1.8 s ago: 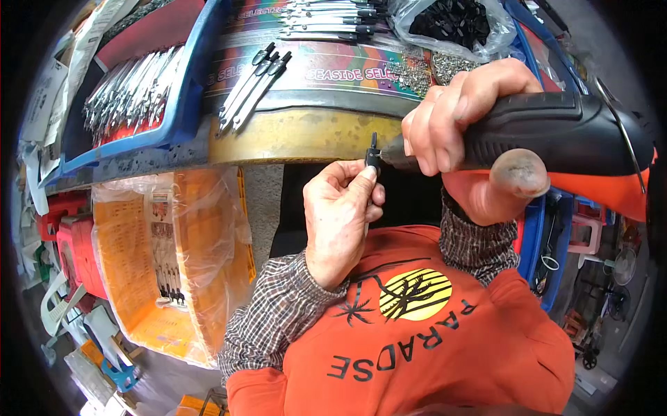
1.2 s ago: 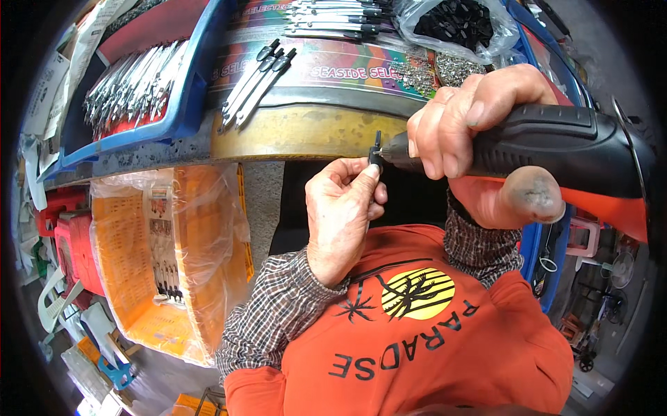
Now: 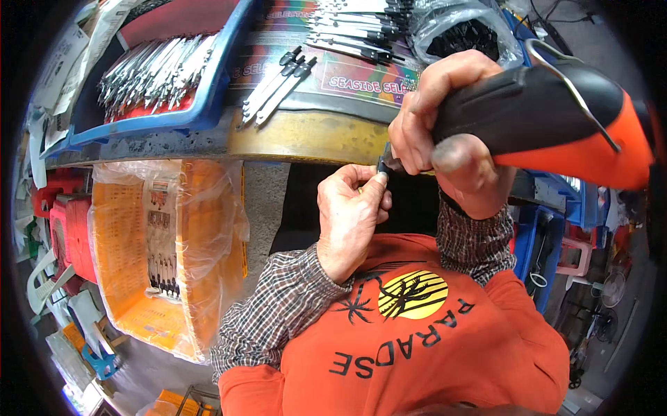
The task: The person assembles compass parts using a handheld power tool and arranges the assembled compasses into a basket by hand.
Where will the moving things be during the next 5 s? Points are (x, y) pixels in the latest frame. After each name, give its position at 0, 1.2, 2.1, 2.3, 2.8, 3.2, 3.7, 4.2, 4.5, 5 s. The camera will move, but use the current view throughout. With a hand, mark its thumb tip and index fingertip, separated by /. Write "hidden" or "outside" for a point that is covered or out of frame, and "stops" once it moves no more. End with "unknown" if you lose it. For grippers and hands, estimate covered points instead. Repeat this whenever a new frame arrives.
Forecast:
black and orange electric screwdriver: (526, 123) (529, 149) (545, 171) (544, 166) (537, 158) (536, 157) (534, 155) (513, 166) (492, 164) (491, 151)
silver compass with black head: (382, 173) (381, 172) (370, 190) (367, 191) (274, 86) hidden hidden hidden hidden hidden
bunch of silver and black compasses: (277, 86) (277, 86) (277, 86) (277, 86) (277, 86) (280, 69) (290, 68) (308, 75) (321, 73) (227, 178)
left hand: (383, 174)/(384, 176) (383, 172)/(384, 173) (375, 185)/(380, 176) (373, 190)/(379, 178) (277, 105)/(270, 77) (288, 83)/(262, 68) (299, 85)/(270, 72) (315, 83)/(289, 70) (313, 83)/(304, 79) (224, 197)/(213, 185)
right hand: (423, 160)/(426, 98) (416, 181)/(423, 113) (554, 193)/(506, 131) (562, 185)/(510, 132) (538, 164)/(506, 135) (524, 164)/(497, 137) (527, 163)/(496, 135) (537, 170)/(501, 138) (533, 166)/(498, 136) (529, 149)/(495, 124)

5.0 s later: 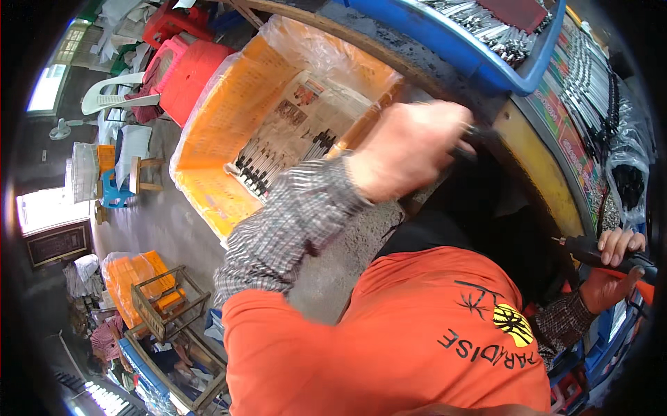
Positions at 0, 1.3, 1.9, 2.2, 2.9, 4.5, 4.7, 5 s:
black and orange electric screwdriver: (620, 262) (588, 221) (587, 223) (586, 223) hidden (583, 223) hidden hidden
bunch of silver and black compasses: (469, 137) (316, 140) (318, 139) (316, 137) (313, 135) (306, 147) stops
left hand: (452, 149)/(459, 132) (315, 143)/(313, 133) (314, 141)/(314, 131) (313, 141)/(311, 130) (312, 138)/(310, 126) (302, 140)/(299, 130) (307, 147)/(303, 135) (307, 148)/(302, 137)
right hand: (637, 275)/(629, 248) (609, 211)/(596, 201) stops

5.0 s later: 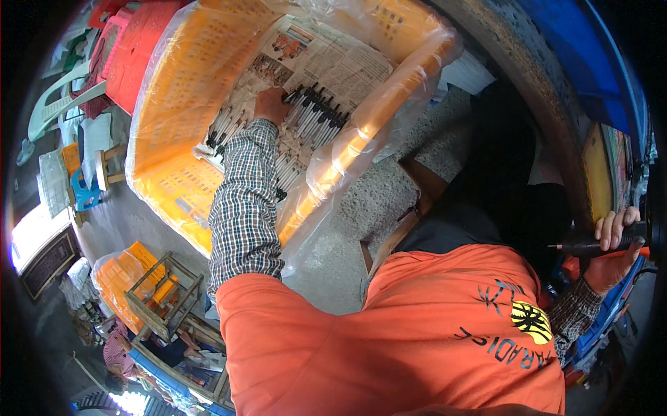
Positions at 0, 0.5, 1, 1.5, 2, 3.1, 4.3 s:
left hand: (291, 106)/(283, 94) (288, 104)/(283, 94) (290, 104)/(285, 94) (286, 97)/(284, 94) (289, 92)/(288, 86) (277, 98)/(274, 89) (282, 90)/(288, 79)

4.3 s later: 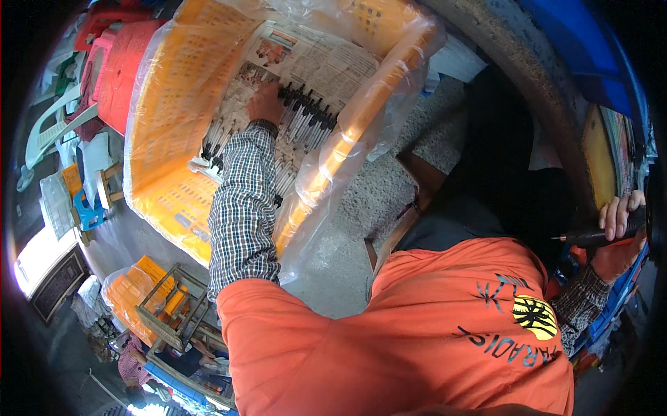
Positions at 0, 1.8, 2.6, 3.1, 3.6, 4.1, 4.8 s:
left hand: (273, 96)/(278, 83) (321, 102)/(327, 90) (298, 94)/(307, 81) (283, 84)/(294, 69) (248, 90)/(252, 79) (242, 103)/(247, 93) (244, 125)/(248, 113)

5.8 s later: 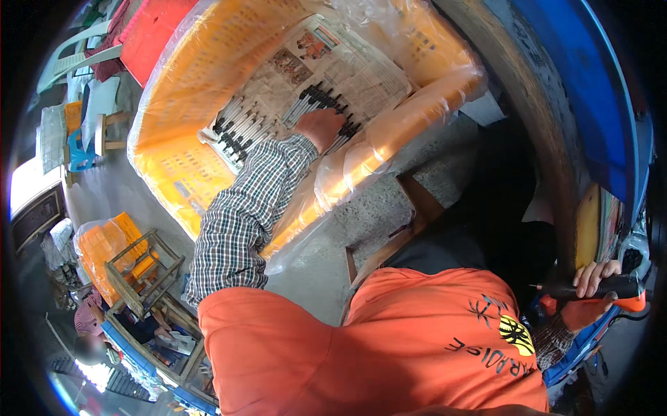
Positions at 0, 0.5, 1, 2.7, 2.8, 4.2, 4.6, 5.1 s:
left hand: (333, 127)/(342, 120) (315, 106)/(319, 101) (294, 96)/(296, 90) (378, 107)/(376, 101) (377, 109)/(375, 101) (387, 103)/(387, 98) (376, 101)/(377, 95) (384, 113)/(384, 108)

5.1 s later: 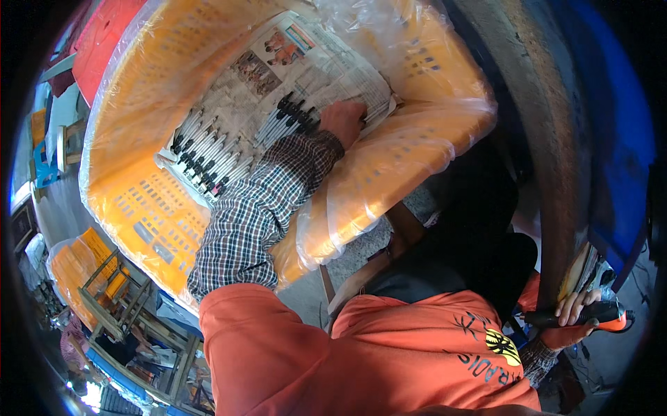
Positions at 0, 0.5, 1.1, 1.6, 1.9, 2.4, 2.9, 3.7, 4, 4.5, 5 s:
black and orange electric screwdriver: (578, 315) (576, 314) (585, 310) (588, 348) (589, 354) (589, 353) (590, 346) (595, 336) (596, 338) (599, 340) (600, 342)
silver compass with black head: hidden hidden (608, 228) (608, 228) (608, 228) (599, 218) (590, 233) (601, 256) (595, 268) (581, 282) (584, 277)
left hand: (360, 121)/(360, 115) (357, 120)/(355, 115) (451, 140)/(460, 127) (580, 239)/(587, 239) (593, 215)/(601, 217) (591, 200)/(596, 203) (584, 213)/(589, 216) (591, 249)/(597, 238) (583, 258)/(592, 254) (570, 270)/(577, 275) (573, 264)/(582, 268)
right hand: (593, 319)/(588, 300) (592, 321)/(587, 295) (580, 311)/(580, 290) (586, 354)/(589, 327) (587, 360)/(592, 336) (591, 355)/(595, 335) (595, 342)/(598, 328) (602, 331)/(605, 316) (603, 329)/(604, 321) (603, 342)/(608, 321) (602, 347)/(609, 325)

